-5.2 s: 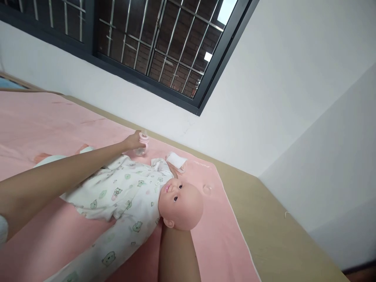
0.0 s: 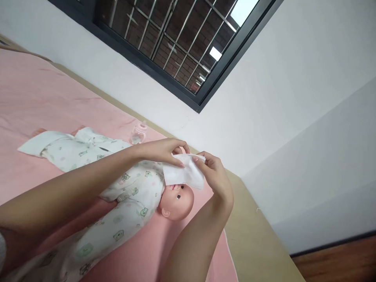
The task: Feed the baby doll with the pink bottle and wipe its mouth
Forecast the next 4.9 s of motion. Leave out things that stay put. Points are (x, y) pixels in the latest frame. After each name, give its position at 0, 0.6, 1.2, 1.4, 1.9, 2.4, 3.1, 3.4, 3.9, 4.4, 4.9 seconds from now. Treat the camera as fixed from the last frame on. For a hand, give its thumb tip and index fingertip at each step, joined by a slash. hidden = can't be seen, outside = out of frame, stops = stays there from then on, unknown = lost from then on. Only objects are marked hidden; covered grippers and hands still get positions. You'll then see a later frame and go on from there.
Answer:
white wipe: (184, 172) (183, 160) (164, 187) (165, 191) (162, 188) (164, 184) (169, 184) (169, 184) (167, 180) (164, 184) (164, 181)
left hand: (185, 166)/(188, 158) (190, 153)/(192, 149) (170, 182)/(167, 179) (170, 186)/(167, 180) (166, 182)/(164, 176) (166, 176)/(168, 178) (169, 180)/(168, 181) (170, 179)/(167, 177) (170, 172)/(166, 173) (163, 183)/(162, 179) (164, 177)/(163, 178)
right hand: (193, 155)/(193, 163) (187, 151)/(186, 153) (187, 164)/(186, 166) (183, 169)/(183, 170) stops

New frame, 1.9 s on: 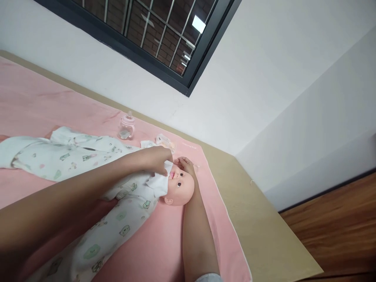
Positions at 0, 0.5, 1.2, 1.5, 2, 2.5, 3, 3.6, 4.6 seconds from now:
white wipe: (161, 179) (163, 175) (168, 174) (167, 174) (165, 170) (162, 175) (162, 171) (167, 170) (169, 173)
left hand: (164, 172)/(161, 167) (164, 166)/(166, 168) (167, 170)/(166, 171) (168, 169)/(164, 168) (167, 162)/(163, 164) (161, 173)/(159, 170) (161, 168)/(161, 169) (167, 165)/(162, 166) (169, 170)/(167, 172)

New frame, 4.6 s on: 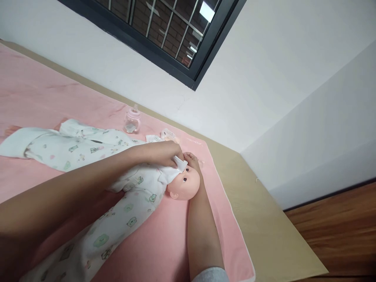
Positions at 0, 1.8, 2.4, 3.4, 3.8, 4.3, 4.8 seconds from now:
white wipe: (175, 168) (180, 142) (188, 152) (177, 140) (173, 135) stops
left hand: (175, 165)/(173, 167) (169, 135)/(173, 132) (143, 105)/(147, 108) (142, 102)/(145, 105) (141, 103)/(143, 106) (137, 103)/(139, 105) (136, 104)/(135, 104)
right hand: (184, 154)/(184, 154) (184, 138)/(186, 127) (194, 147)/(190, 145) unknown

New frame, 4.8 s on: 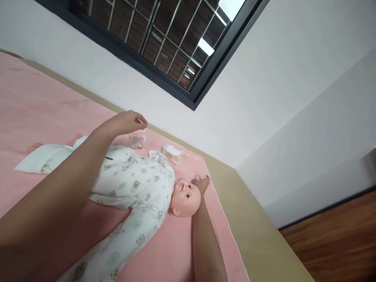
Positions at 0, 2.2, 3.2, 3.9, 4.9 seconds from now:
pink baby bottle: (139, 137) (143, 137) (169, 144) (181, 152) (209, 171)
clear bottle cap: (198, 177) (199, 178) (206, 174) (203, 151) (216, 165)
left hand: (148, 126)/(146, 126) (149, 136)/(145, 124) (170, 150)/(170, 130) (179, 160)/(185, 138) (196, 199)/(201, 193)
right hand: (197, 177)/(207, 174) (198, 180)/(205, 175) (202, 171)/(208, 170) (198, 153)/(208, 143) (208, 167)/(219, 159)

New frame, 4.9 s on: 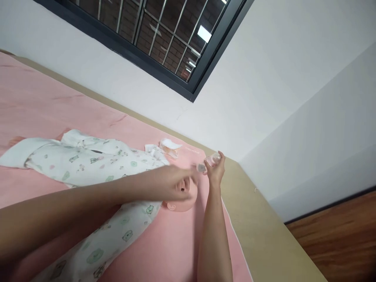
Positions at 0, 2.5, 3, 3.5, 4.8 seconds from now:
left hand: (189, 193)/(195, 186) outside (150, 281)/(168, 281) (157, 270)/(174, 273) (157, 277)/(172, 278)
right hand: (207, 159)/(219, 151) (216, 170)/(220, 166) (205, 179)/(203, 176) (206, 179)/(204, 177) (206, 179)/(206, 175)

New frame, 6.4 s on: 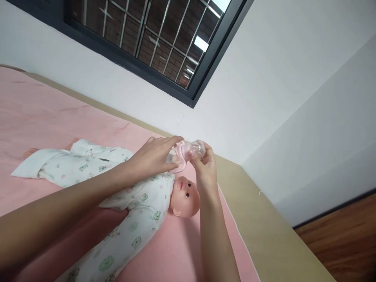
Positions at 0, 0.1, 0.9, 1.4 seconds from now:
pink baby bottle: (182, 153) (179, 153) (173, 158) (171, 160)
clear bottle cap: (198, 149) (194, 150) (187, 155) (185, 158)
left hand: (180, 161)/(183, 142) (175, 162)/(183, 142) (166, 163)/(175, 157) (161, 163)/(174, 158)
right hand: (191, 150)/(197, 142) (185, 150)/(192, 143) (177, 161)/(183, 149) (176, 162)/(181, 151)

